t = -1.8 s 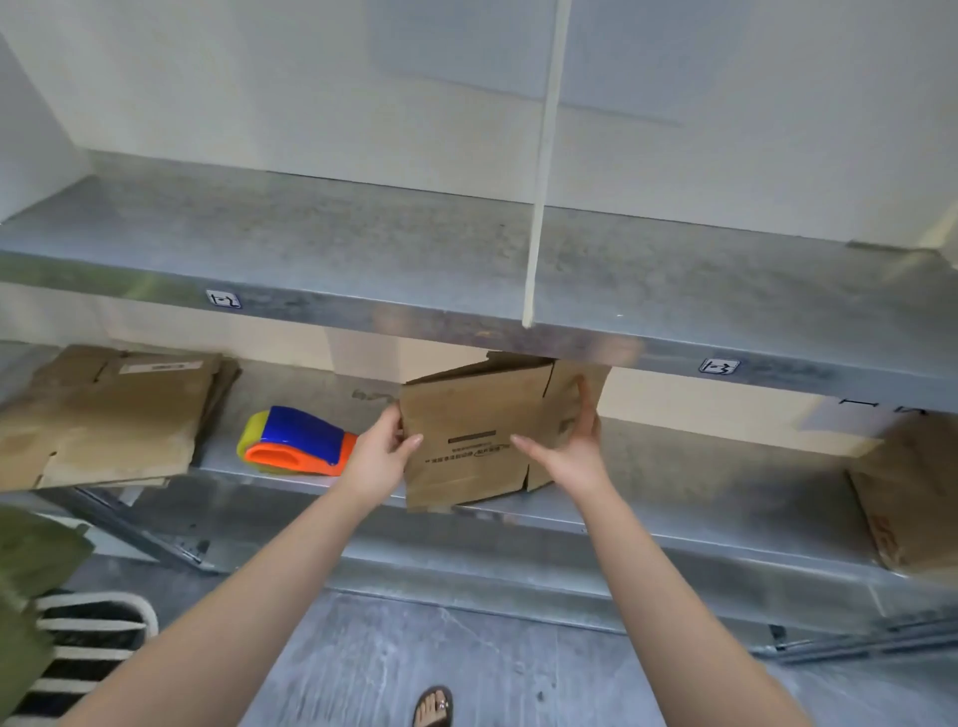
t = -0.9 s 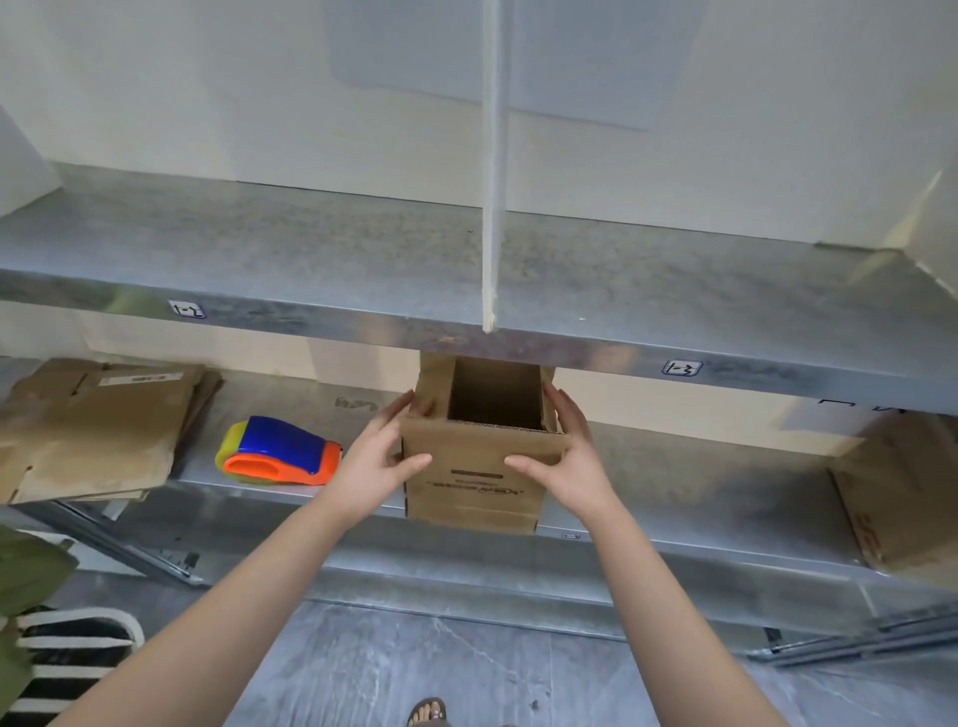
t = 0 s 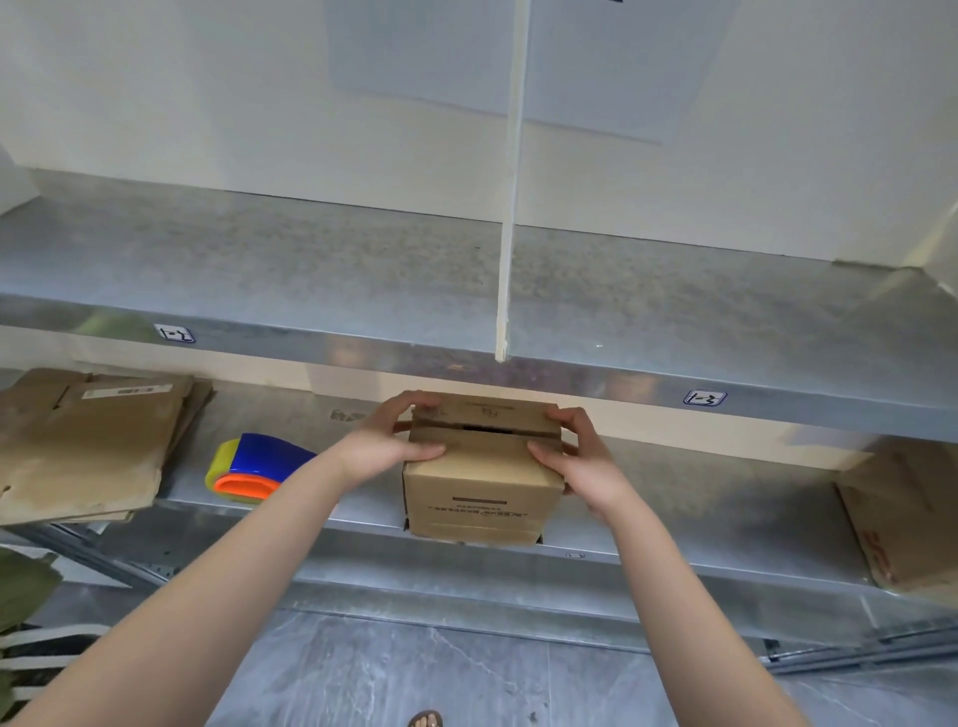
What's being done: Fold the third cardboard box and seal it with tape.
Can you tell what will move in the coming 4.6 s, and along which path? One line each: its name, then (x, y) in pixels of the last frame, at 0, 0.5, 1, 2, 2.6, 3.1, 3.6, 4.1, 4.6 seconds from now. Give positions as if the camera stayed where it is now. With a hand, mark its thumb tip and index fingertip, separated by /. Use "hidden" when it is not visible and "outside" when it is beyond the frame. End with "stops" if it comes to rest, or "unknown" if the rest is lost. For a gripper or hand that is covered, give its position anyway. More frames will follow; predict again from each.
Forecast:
small brown cardboard box: (482, 469) (497, 499) (459, 522) (465, 480) (461, 481) (465, 480) (463, 483) (466, 480) (447, 485)
left hand: (448, 446)/(443, 400) (457, 489)/(452, 433) (416, 519)/(417, 462) (428, 449)/(427, 412) (421, 437)/(418, 386) (416, 434)/(422, 408) (430, 457)/(429, 423) (431, 458)/(434, 419) (407, 449)/(413, 398)
right hand: (527, 440)/(544, 412) (542, 474)/(557, 442) (501, 508)/(519, 474) (507, 452)/(523, 419) (515, 448)/(526, 398) (516, 461)/(519, 433) (512, 460)/(511, 434) (503, 458)/(514, 425) (482, 450)/(481, 402)

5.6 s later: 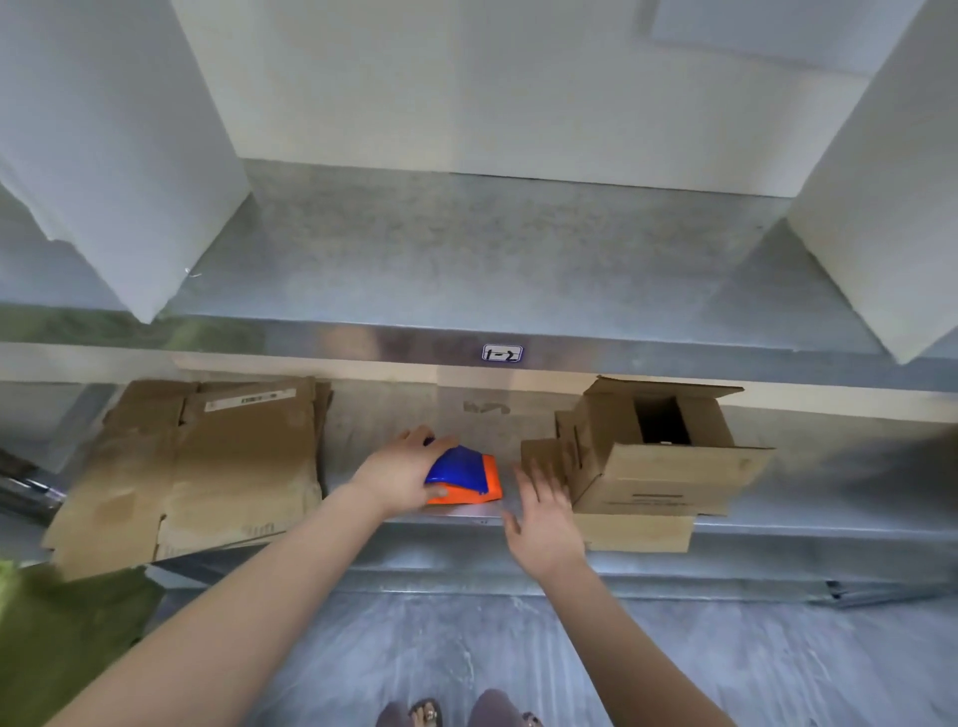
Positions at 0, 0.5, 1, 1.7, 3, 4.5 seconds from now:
blue and orange tape dispenser: (452, 475) (451, 483) (429, 452) (566, 484) (593, 405) (591, 422)
left hand: (447, 489)/(456, 438) (433, 494)/(457, 452) (377, 448)/(430, 409) (530, 521)/(553, 436) (577, 430)/(585, 388) (566, 448)/(590, 401)
right hand: (508, 506)/(520, 462) (521, 491)/(523, 458) (506, 458)/(498, 446) (660, 488)/(652, 499) (767, 414)/(756, 423) (729, 443)/(742, 449)

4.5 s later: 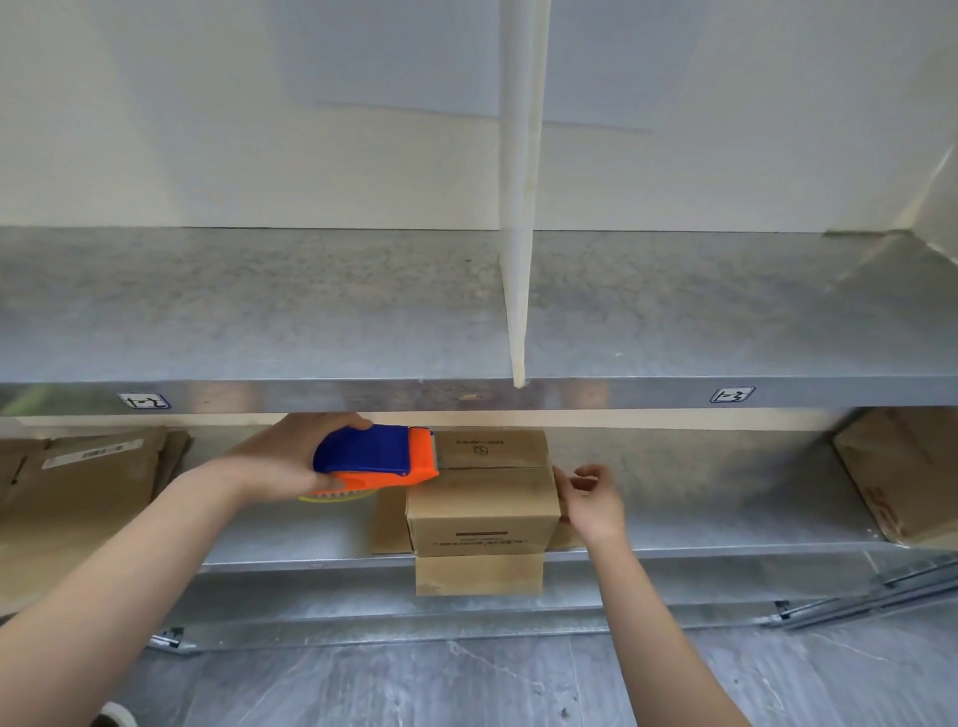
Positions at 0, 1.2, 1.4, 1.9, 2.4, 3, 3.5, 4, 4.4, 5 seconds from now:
small brown cardboard box: (481, 502) (478, 503) (479, 504) (475, 500) (474, 503) (474, 503) (477, 505) (480, 507) (508, 510) (483, 502)
blue and orange tape dispenser: (368, 457) (323, 468) (304, 475) (302, 485) (339, 493) (319, 493) (304, 493) stops
left hand: (349, 484)/(372, 435) (303, 493)/(334, 433) (286, 504)/(318, 437) (296, 508)/(314, 457) (334, 500)/(359, 448) (308, 504)/(331, 460) (449, 506)/(455, 449) (465, 488)/(469, 439) (460, 522)/(473, 470) (458, 530)/(483, 495)
right hand: (553, 467)/(571, 473) (511, 511)/(534, 443) (512, 512)/(534, 444) (507, 512)/(530, 445) (510, 512)/(533, 447) (508, 510)/(533, 443) (508, 498)/(514, 441) (492, 500)/(498, 452) (556, 499)/(569, 457) (493, 540)/(505, 468)

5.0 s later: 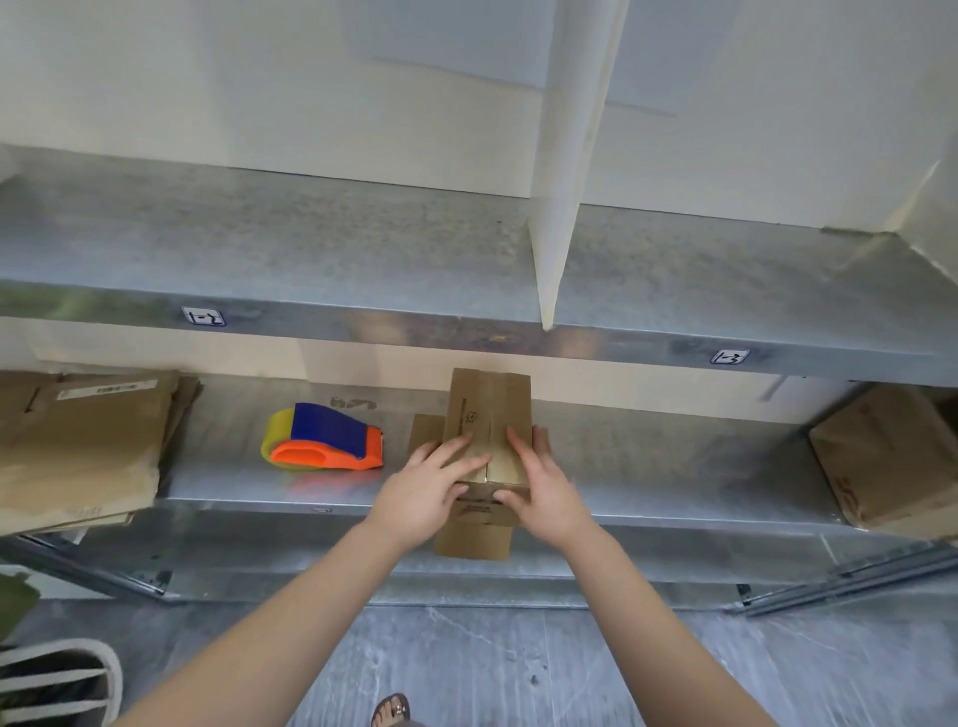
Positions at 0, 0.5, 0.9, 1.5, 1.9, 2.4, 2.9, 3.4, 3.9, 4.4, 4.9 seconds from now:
blue and orange tape dispenser: (322, 438) (315, 441) (322, 436) (327, 438) (293, 399) (391, 417) (361, 403) (371, 410) (379, 414) (381, 418) (360, 405)
left hand: (463, 479)/(488, 449) (357, 475)/(361, 431) (310, 451)/(314, 397) (311, 452)/(333, 411) (239, 405)/(274, 368) (348, 448)/(367, 388) (334, 435)/(357, 377) (348, 424)/(370, 386) (354, 423)/(376, 380) (352, 430)/(375, 384) (331, 414)/(365, 374)
right hand: (493, 491)/(509, 427) (425, 466)/(430, 431) (351, 463)/(371, 423) (383, 463)/(401, 442) (371, 419)/(370, 415) (471, 427)/(455, 431) (602, 425)/(589, 428) (542, 446)/(535, 456) (528, 451)/(525, 452) (480, 453)/(512, 403) (480, 458)/(511, 406)

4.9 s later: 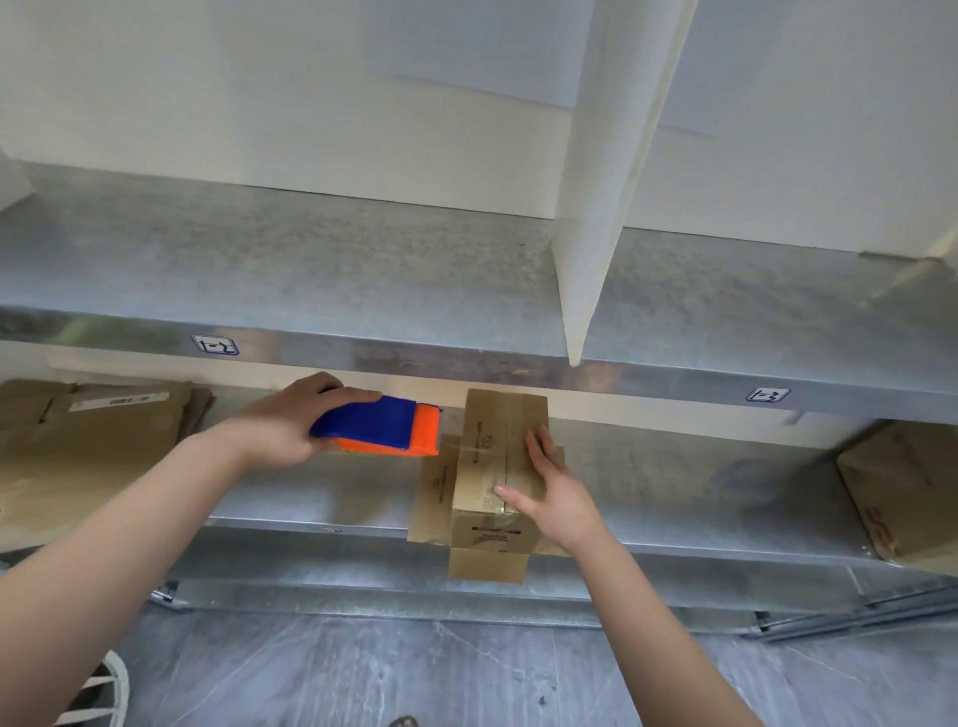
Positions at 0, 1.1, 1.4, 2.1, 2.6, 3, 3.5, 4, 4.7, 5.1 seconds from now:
small brown cardboard box: (495, 480) (496, 474) (498, 473) (497, 479) (500, 482) (499, 479) (489, 476) (457, 475) (477, 476) (486, 476)
blue and orange tape dispenser: (373, 426) (390, 461) (397, 467) (389, 492) (399, 463) (371, 485) (326, 451) (330, 450) (313, 450) (313, 450)
left hand: (343, 436)/(378, 397) (365, 465)/(400, 421) (377, 473)/(407, 425) (372, 504)/(386, 448) (381, 474)/(401, 422) (358, 491)/(376, 440) (298, 455)/(325, 410) (316, 457)/(324, 399) (480, 482)/(464, 423) (482, 491)/(457, 424)
right hand: (495, 485)/(527, 429) (496, 513)/(525, 430) (498, 513)/(525, 429) (494, 515)/(526, 430) (497, 513)/(527, 429) (500, 513)/(528, 429) (494, 515)/(524, 430) (466, 514)/(509, 432) (497, 479)/(516, 437) (488, 496)/(522, 442)

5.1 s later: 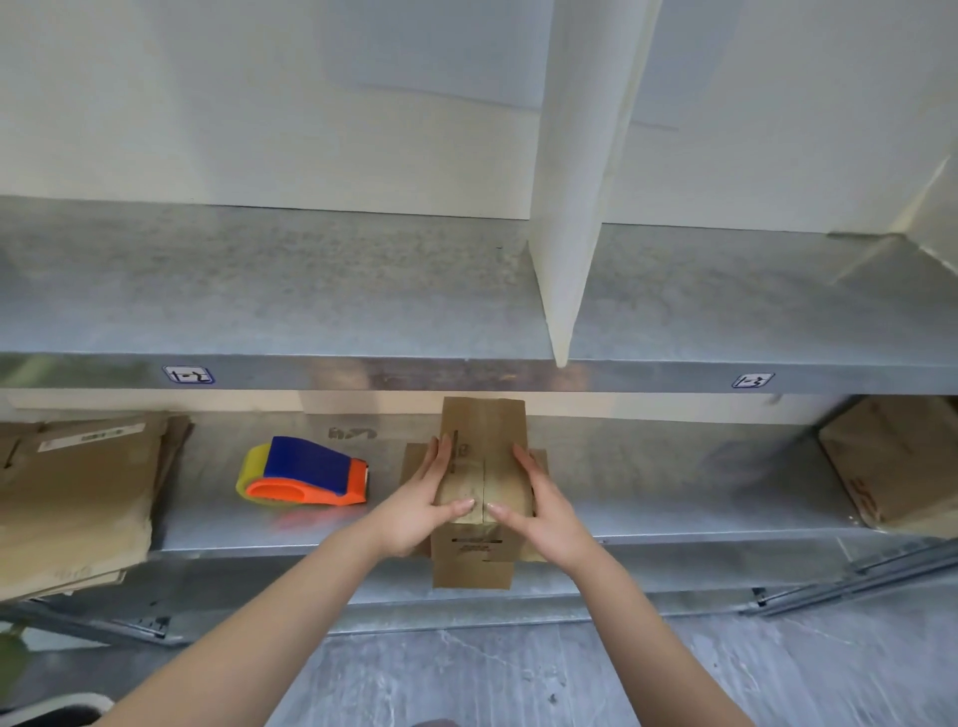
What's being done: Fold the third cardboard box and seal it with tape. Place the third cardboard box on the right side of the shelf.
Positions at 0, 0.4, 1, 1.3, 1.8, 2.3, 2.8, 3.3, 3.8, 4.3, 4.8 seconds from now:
small brown cardboard box: (481, 483) (483, 489) (496, 482) (517, 491) (498, 476) (509, 463) (606, 486) (833, 494) (895, 474) (880, 456) (915, 461)
left hand: (478, 498)/(448, 431) (475, 502)/(434, 438) (470, 453)/(438, 405) (472, 448)/(448, 410) (472, 508)/(445, 467) (468, 543)/(441, 493) (473, 527)/(479, 467) (698, 528)/(697, 472) (850, 539)/(796, 491) (847, 500)/(809, 477) (806, 537)/(805, 483)
right hand: (484, 502)/(514, 444) (485, 500)/(530, 447) (514, 474)/(542, 420) (553, 452)/(565, 438) (530, 540)/(548, 464) (503, 543)/(527, 505) (591, 558)/(628, 530) (822, 566)/(856, 543) (894, 545)/(916, 521) (882, 513)/(896, 508) (884, 562)/(905, 519)

